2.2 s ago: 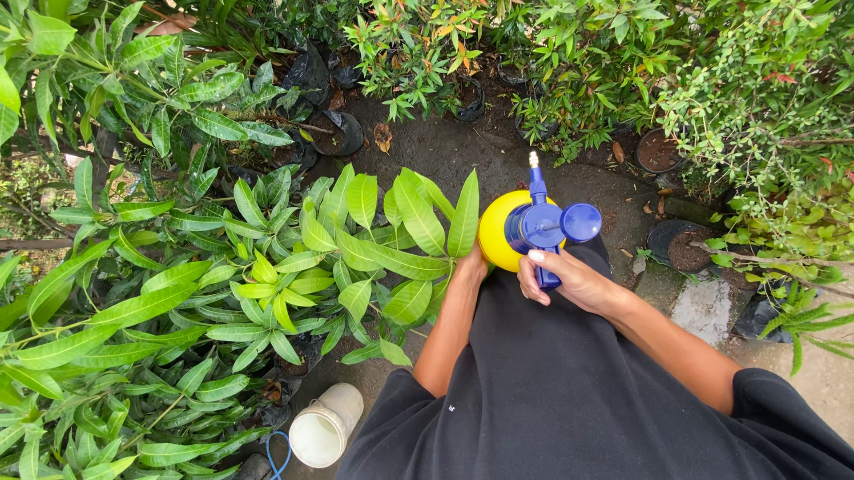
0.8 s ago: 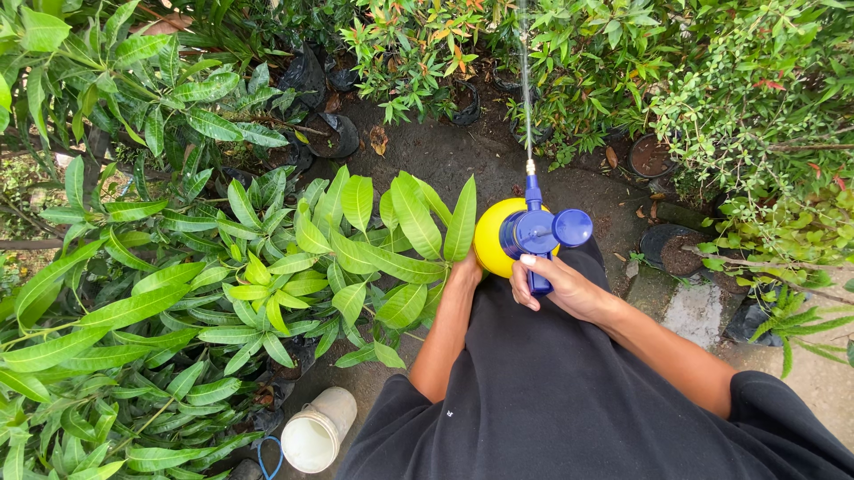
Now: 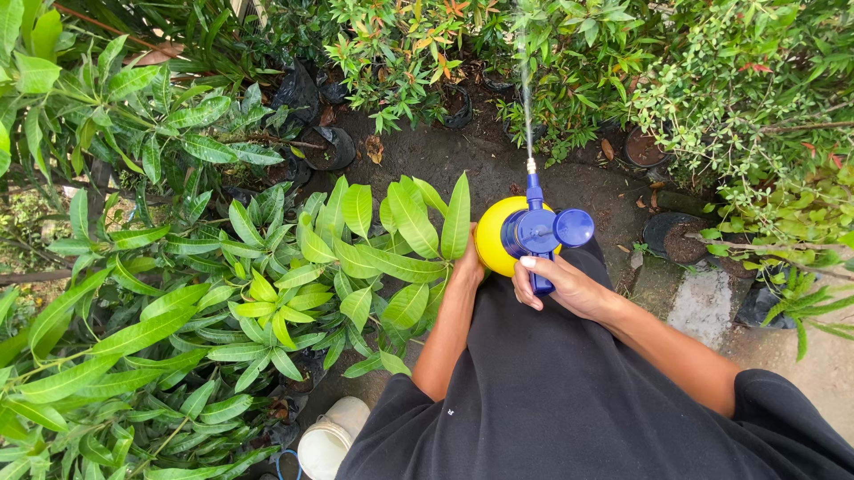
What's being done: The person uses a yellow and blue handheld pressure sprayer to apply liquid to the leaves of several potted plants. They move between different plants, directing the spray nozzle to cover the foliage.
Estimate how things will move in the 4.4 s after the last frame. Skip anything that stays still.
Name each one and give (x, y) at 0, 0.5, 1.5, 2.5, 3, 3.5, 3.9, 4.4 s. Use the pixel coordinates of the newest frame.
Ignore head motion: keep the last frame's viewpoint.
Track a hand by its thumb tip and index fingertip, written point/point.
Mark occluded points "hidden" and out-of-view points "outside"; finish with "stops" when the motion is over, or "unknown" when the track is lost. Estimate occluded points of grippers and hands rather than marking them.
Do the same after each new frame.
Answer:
yellow and blue pressure sprayer: (523, 236) (563, 254) (600, 262) (613, 265) (608, 261) (607, 266) (606, 264) (569, 256)
left hand: (472, 223)/(487, 225) (507, 222)/(521, 230) (535, 225)/(548, 237) (543, 224)/(557, 236) (535, 223)/(550, 233) (538, 225)/(552, 235) (534, 223)/(551, 233) (516, 226)/(533, 231)
right hand: (525, 258)/(534, 293) (578, 276)/(568, 317) (630, 283)/(605, 328) (645, 284)/(621, 329) (645, 284)/(616, 329) (637, 289)/(611, 334) (633, 290)/(611, 333) (567, 301)/(581, 338)

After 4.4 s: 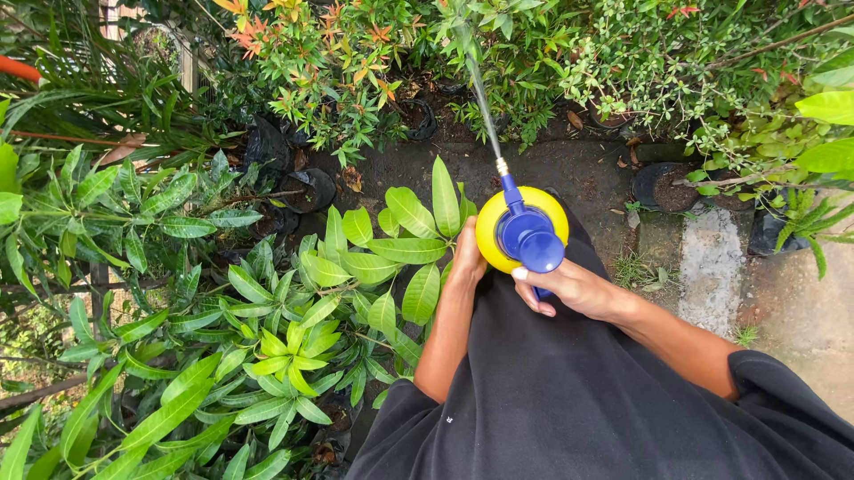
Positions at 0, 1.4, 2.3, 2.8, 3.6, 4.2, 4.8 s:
yellow and blue pressure sprayer: (523, 232) (504, 235) (500, 211) (483, 180) (496, 194) (494, 209) (506, 231)
left hand: (475, 217)/(492, 218) (430, 226)/(455, 211) (435, 237)/(459, 218) (441, 230)/(465, 211) (432, 233)/(438, 212) (447, 241)/(457, 218) (469, 273)/(470, 246)
right hand: (517, 272)/(540, 303) (566, 269)/(568, 266) (546, 200)/(583, 220) (502, 132)/(536, 172) (563, 179)/(591, 212) (530, 204)/(574, 217) (543, 221)/(588, 216)

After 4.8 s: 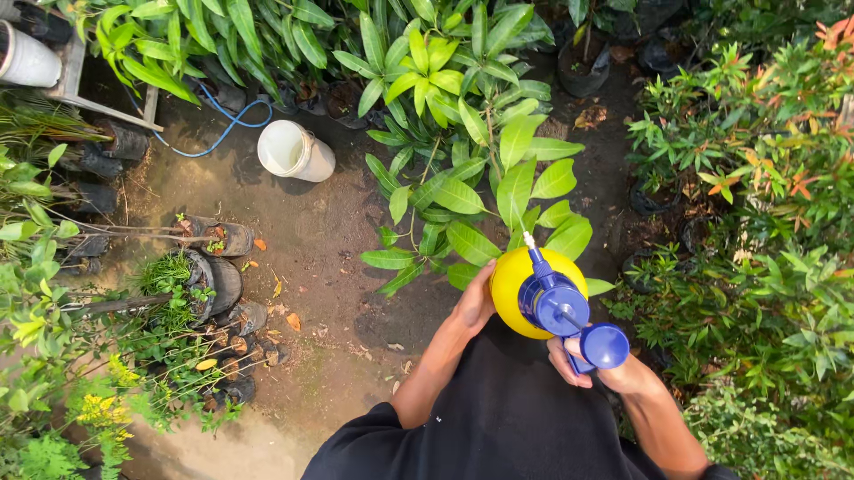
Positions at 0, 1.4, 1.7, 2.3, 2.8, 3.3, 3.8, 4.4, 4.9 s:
yellow and blue pressure sprayer: (544, 296) (417, 267) (407, 262) (378, 256) (370, 251) (367, 252) (364, 251) (367, 253) (372, 247)
left hand: (491, 262)/(517, 258) (382, 238)/(403, 233) (381, 235)/(403, 237) (361, 232)/(381, 230) (351, 233)/(371, 229) (347, 234)/(366, 230) (348, 233)/(367, 231) (351, 234)/(367, 236) (355, 227)/(373, 230)
right hand: (571, 339)/(578, 376) (409, 307)/(424, 334) (389, 289)/(413, 325) (348, 286)/(379, 316) (342, 278)/(369, 305) (344, 281)/(372, 309) (339, 266)/(362, 304) (334, 270)/(359, 304) (338, 261)/(357, 297)

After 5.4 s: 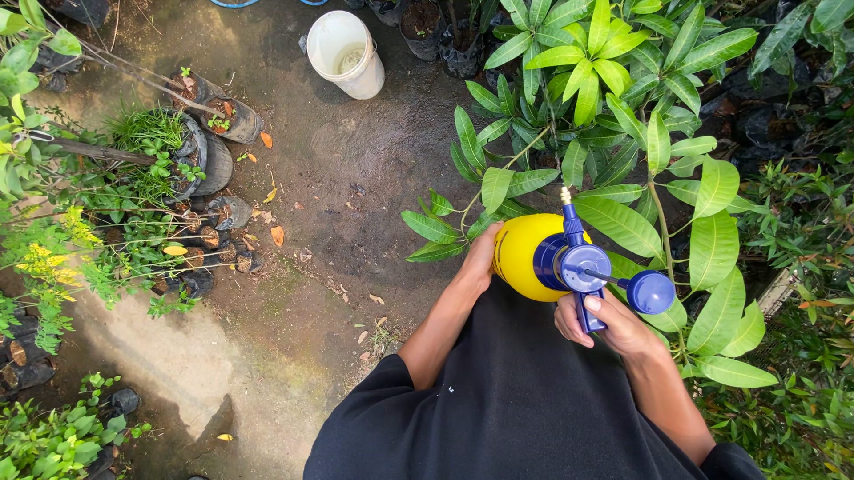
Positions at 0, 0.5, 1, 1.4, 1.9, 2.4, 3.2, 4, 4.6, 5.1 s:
yellow and blue pressure sprayer: (556, 261) (558, 258) (559, 258) (559, 254) (553, 249) (556, 249) (584, 243) (574, 245) (580, 242) (573, 241)
left hand: (499, 222)/(515, 226) (499, 220)/(517, 224) (501, 222)/(517, 227) (501, 219)/(517, 223) (496, 215)/(512, 219) (499, 213)/(514, 216) (496, 209)/(512, 210) stops
right hand: (588, 297)/(585, 335) (591, 293)/(585, 330) (588, 291)/(585, 328) (590, 286)/(588, 323) (583, 283)/(585, 319) (586, 287)/(586, 321) (619, 276)/(610, 314) (626, 295)/(615, 326) (631, 291)/(619, 323) (625, 292)/(609, 321)

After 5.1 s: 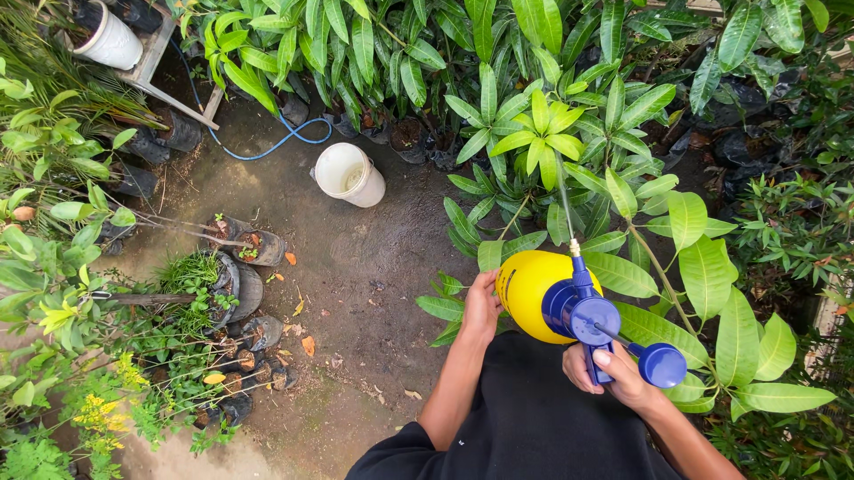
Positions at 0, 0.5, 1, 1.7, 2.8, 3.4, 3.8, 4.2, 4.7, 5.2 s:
yellow and blue pressure sprayer: (562, 304) (559, 300) (569, 299) (572, 301) (572, 298) (579, 304) (586, 303) (581, 305) (576, 302) (577, 299)
left hand: (489, 272)/(507, 268) (489, 267)/(505, 265) (498, 263)/(512, 260) (502, 261)/(518, 259) (500, 261)/(515, 259) (509, 259)/(525, 256) (514, 257)/(529, 253) (513, 255)/(528, 251) (511, 254)/(525, 249) (502, 239)/(518, 231)
right hand: (601, 355)/(594, 385) (595, 347)/(589, 380) (609, 349)/(595, 380) (608, 351)/(597, 383) (613, 348)/(594, 378) (618, 354)/(596, 384) (626, 356)/(601, 385) (615, 360)/(598, 388) (609, 358)/(592, 386) (614, 379)/(593, 398)

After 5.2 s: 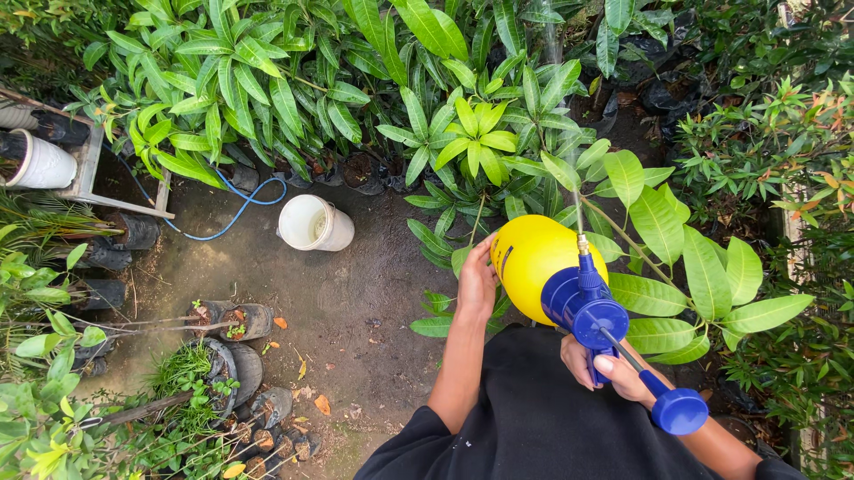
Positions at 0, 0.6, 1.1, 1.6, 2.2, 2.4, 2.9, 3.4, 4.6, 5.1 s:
yellow and blue pressure sprayer: (563, 287) (566, 287) (565, 286) (567, 285) (572, 287) (572, 284) (576, 285) (573, 289) (557, 291) (535, 294)
left hand: (482, 243)/(499, 233) (490, 251)/(506, 242) (492, 252)/(507, 243) (492, 252)/(509, 244) (500, 252)/(515, 246) (499, 251)/(515, 243) (502, 252)/(517, 245) (496, 242)/(515, 232) (477, 252)/(493, 235) (456, 259)/(471, 241)
right hand: (605, 359)/(596, 384) (610, 351)/(598, 378) (605, 343)/(593, 372) (608, 337)/(594, 368) (609, 335)/(600, 368) (610, 337)/(598, 367) (617, 336)/(601, 366) (604, 360)/(594, 383) (596, 389)/(597, 395) (569, 386)/(547, 370)

